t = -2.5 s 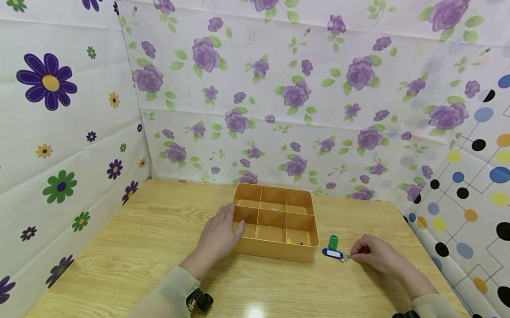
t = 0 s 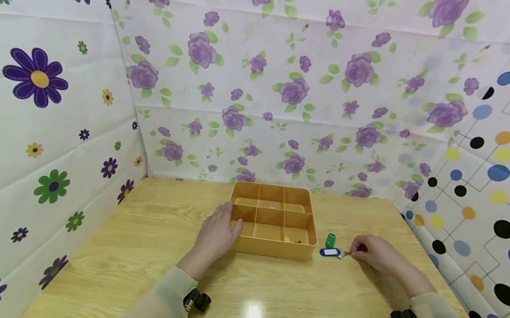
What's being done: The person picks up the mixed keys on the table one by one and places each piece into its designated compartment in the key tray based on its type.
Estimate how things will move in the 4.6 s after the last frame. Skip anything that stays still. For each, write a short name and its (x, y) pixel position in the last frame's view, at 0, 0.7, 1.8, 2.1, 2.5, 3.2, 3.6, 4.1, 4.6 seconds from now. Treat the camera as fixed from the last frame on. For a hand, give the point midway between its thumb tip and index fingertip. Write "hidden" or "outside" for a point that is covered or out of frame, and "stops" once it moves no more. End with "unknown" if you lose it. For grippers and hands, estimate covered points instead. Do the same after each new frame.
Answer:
key with blue tag: (333, 253) (332, 252) (333, 245) (339, 232) (347, 222) (335, 213) (326, 207) (314, 208) (302, 209)
right hand: (345, 250) (343, 250) (347, 234) (348, 227) (355, 218) (347, 206) (339, 202) (326, 201) (312, 201)

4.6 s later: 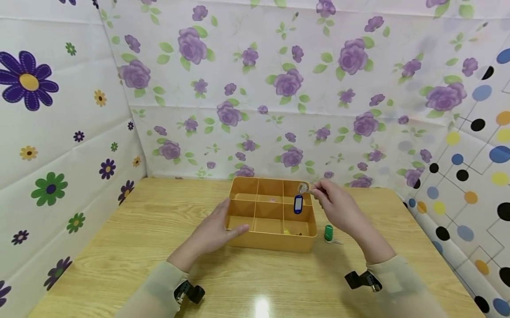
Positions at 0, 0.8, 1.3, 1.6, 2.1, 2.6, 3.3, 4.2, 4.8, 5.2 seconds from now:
key with blue tag: (299, 201) (280, 206) (273, 209) (269, 210) (266, 215) (263, 225) hidden hidden hidden hidden
right hand: (309, 193) (290, 196) (283, 198) (279, 201) (275, 204) (272, 206) (287, 204) (313, 207) (326, 217) (330, 221)

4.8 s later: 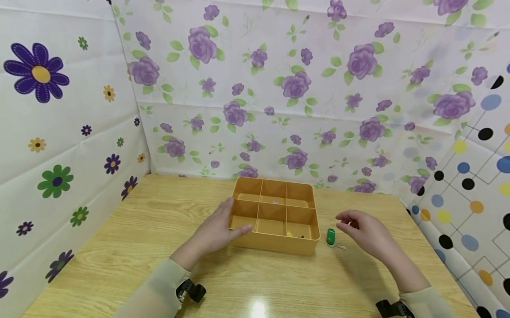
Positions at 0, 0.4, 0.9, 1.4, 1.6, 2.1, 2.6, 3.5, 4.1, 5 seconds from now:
right hand: (330, 220) (334, 225) (337, 229) (340, 234) (340, 237) (338, 243) (338, 247) stops

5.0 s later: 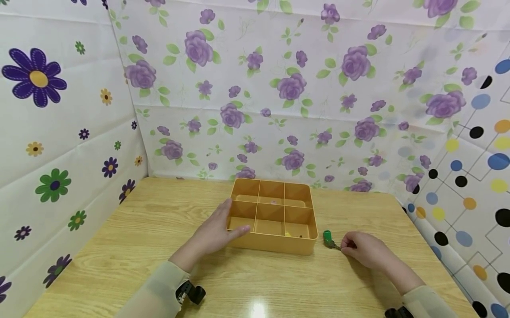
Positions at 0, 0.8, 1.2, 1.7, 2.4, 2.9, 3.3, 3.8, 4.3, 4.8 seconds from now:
key with green tag: (328, 239) (327, 231) (325, 231) (321, 218) (312, 210) (302, 209) (300, 207) (288, 207) (275, 207) (263, 208)
right hand: (337, 247) (340, 228) (340, 221) (333, 208) (326, 201) (317, 201) (313, 198) (302, 197) (289, 197) (278, 197)

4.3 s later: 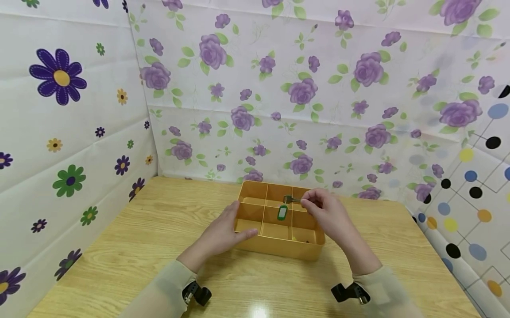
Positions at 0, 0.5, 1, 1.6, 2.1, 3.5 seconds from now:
key with green tag: (283, 210) (271, 211) (264, 212) (254, 217) (249, 223) (250, 227)
right hand: (298, 201) (287, 200) (277, 201) (267, 205) (261, 213) (269, 218)

